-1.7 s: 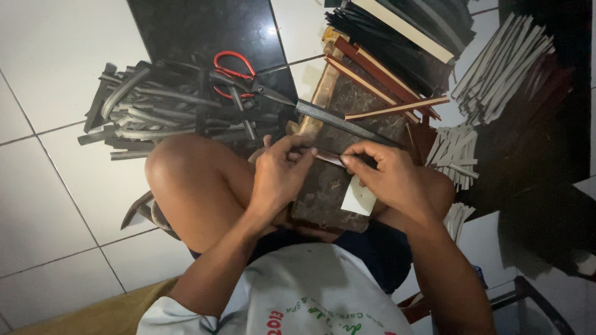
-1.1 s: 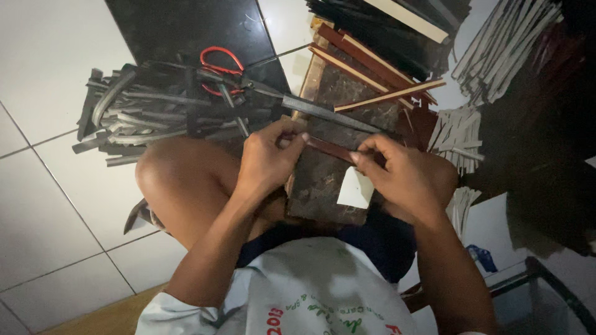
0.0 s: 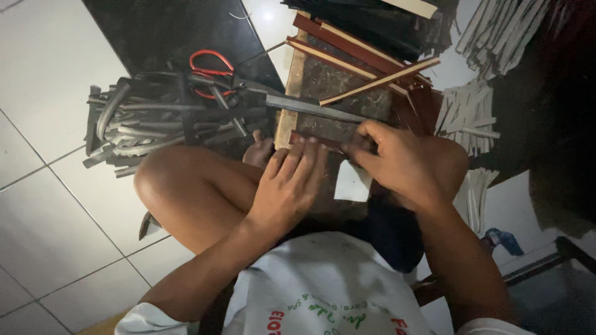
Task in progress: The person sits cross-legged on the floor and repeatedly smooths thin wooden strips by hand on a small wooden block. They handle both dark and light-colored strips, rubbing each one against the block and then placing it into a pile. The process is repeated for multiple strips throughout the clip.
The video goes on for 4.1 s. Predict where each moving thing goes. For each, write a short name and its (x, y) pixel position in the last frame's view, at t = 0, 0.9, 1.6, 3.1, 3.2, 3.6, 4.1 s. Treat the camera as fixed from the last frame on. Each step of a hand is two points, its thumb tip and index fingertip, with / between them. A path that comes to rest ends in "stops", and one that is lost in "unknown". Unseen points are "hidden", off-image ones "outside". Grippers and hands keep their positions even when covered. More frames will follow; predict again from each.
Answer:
reddish-brown strip: (328, 144) (337, 139) (325, 148) (327, 150) (326, 152) (348, 159) (366, 190)
left hand: (311, 178)/(321, 146) (331, 167)/(336, 139) (329, 177)/(344, 150) (356, 186)/(375, 156) (359, 185)/(376, 157) (378, 210)/(376, 193) (362, 170)/(358, 174)
right hand: (346, 149)/(354, 142) (375, 145)/(385, 137) (365, 154)/(377, 143) (379, 157)/(382, 156) (376, 157)/(381, 156) (397, 189)/(392, 185) (390, 240)/(383, 241)

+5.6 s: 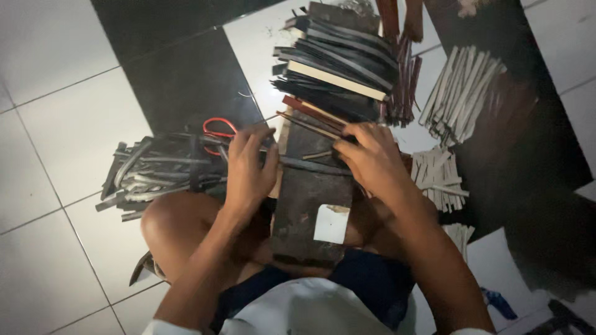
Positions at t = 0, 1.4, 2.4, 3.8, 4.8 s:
reddish-brown strip: (343, 151) (310, 199) (306, 205) (305, 205) (302, 201)
dark gray strip: (307, 166) (308, 203) hidden hidden hidden
left hand: (273, 148)/(270, 130) (290, 196)/(285, 179) (290, 192)/(283, 178) (284, 212)/(291, 189) (279, 215)/(292, 195)
right hand: (339, 154)/(334, 144) (322, 213)/(324, 208) (318, 219)/(326, 214) (311, 211)/(317, 209) (320, 219)/(325, 218)

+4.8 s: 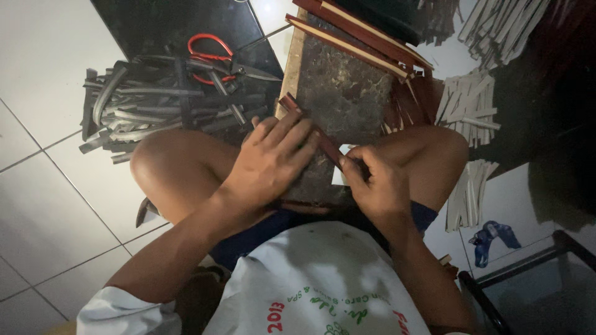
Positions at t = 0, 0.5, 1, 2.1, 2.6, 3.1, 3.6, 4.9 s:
reddish-brown strip: (321, 139) (323, 142) (325, 145) (327, 149) (349, 149) (381, 189) (425, 147) hidden
left hand: (298, 157)/(313, 133) (313, 175)/(329, 149) (325, 180)/(336, 158) (329, 193)/(349, 173) (365, 219)/(367, 207) (382, 159)/(380, 162) (417, 148)/(404, 80) (310, 133)/(314, 125)
right hand: (344, 161)/(349, 159) (354, 174)/(360, 172) (358, 178)/(364, 178) (367, 200)/(365, 185) (375, 196)/(375, 189) (399, 231)/(387, 237) (428, 184)/(427, 180) outside

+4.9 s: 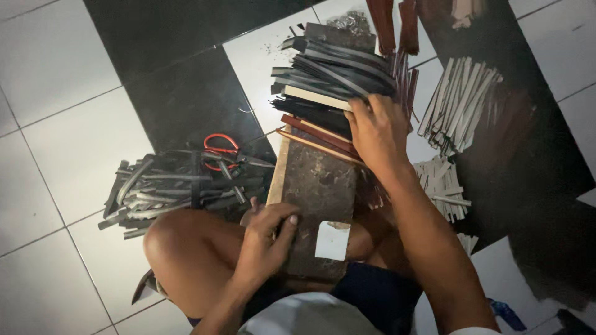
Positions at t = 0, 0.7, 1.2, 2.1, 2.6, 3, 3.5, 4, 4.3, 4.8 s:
reddish-brown strip: (320, 148) (320, 148) (320, 148) (321, 142) (350, 192) (308, 224) stops
dark gray strip: hidden (318, 94) (312, 195) (306, 223) (312, 244) hidden hidden hidden hidden hidden
left hand: (292, 219)/(295, 213) (283, 229)/(286, 218) (275, 203)/(260, 176) (285, 208)/(288, 203) (285, 218)/(276, 203) (278, 217)/(278, 208) (277, 217)/(276, 207) (289, 213)/(278, 206) (288, 211)/(279, 205) (286, 211)/(280, 200)
right hand: (348, 114)/(352, 103) (353, 118)/(360, 109) (344, 153)/(351, 140) (315, 150)/(318, 133) (341, 204)/(351, 197) (313, 235)/(314, 229) (305, 228)/(307, 226) (308, 228)/(310, 225) (309, 228)/(312, 223) (308, 232)/(318, 229)

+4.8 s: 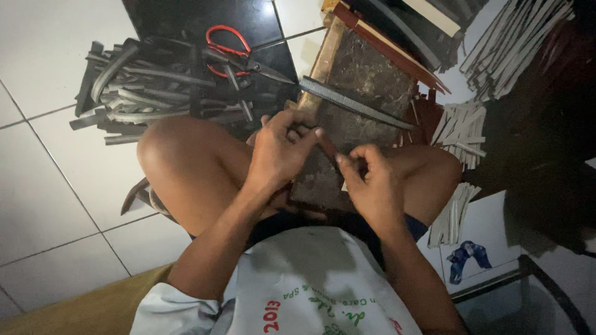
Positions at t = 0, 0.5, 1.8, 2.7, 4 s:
reddish-brown strip: (328, 147) (327, 147) (339, 150) (340, 153) (330, 147)
left hand: (319, 130)/(312, 117) (318, 136)/(313, 124) (307, 158)/(324, 132) (324, 173)/(342, 153) (336, 192)/(354, 169)
right hand: (339, 158)/(350, 156) (338, 158)/(350, 160) (352, 163)/(362, 157) (353, 172)/(361, 167) (358, 175)/(365, 169)

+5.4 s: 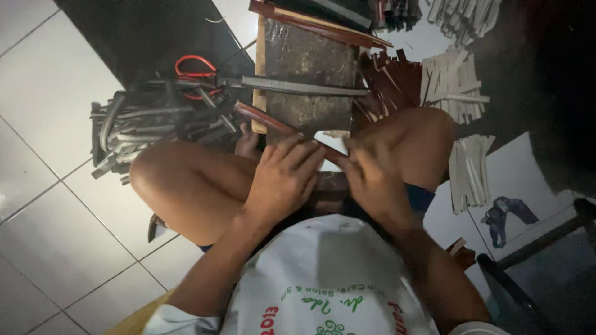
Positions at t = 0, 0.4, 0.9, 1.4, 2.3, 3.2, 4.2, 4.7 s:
reddish-brown strip: (292, 132) (302, 135) (344, 155) (370, 141) hidden hidden hidden hidden
reddish-brown strip: (317, 26) (317, 26) (317, 26) (317, 26) (313, 15) (337, 109) (300, 122) (299, 125)
dark gray strip: (304, 88) (304, 88) (304, 88) (304, 88) (304, 88) (312, 101) (293, 128) hidden
left hand: (316, 173)/(322, 150) (329, 183)/(325, 172) (329, 132)/(329, 137) (353, 125)/(355, 84) (267, 113)/(266, 101) (263, 101)/(257, 95) (271, 121)/(271, 109) (275, 121)/(271, 110)
right hand: (343, 161)/(346, 140) (345, 169)/(353, 157) (376, 206)/(370, 202) (398, 182)/(399, 176) (338, 30)/(343, 12) (344, 138)/(353, 128) (319, 129)/(320, 132) (317, 129)/(319, 133)

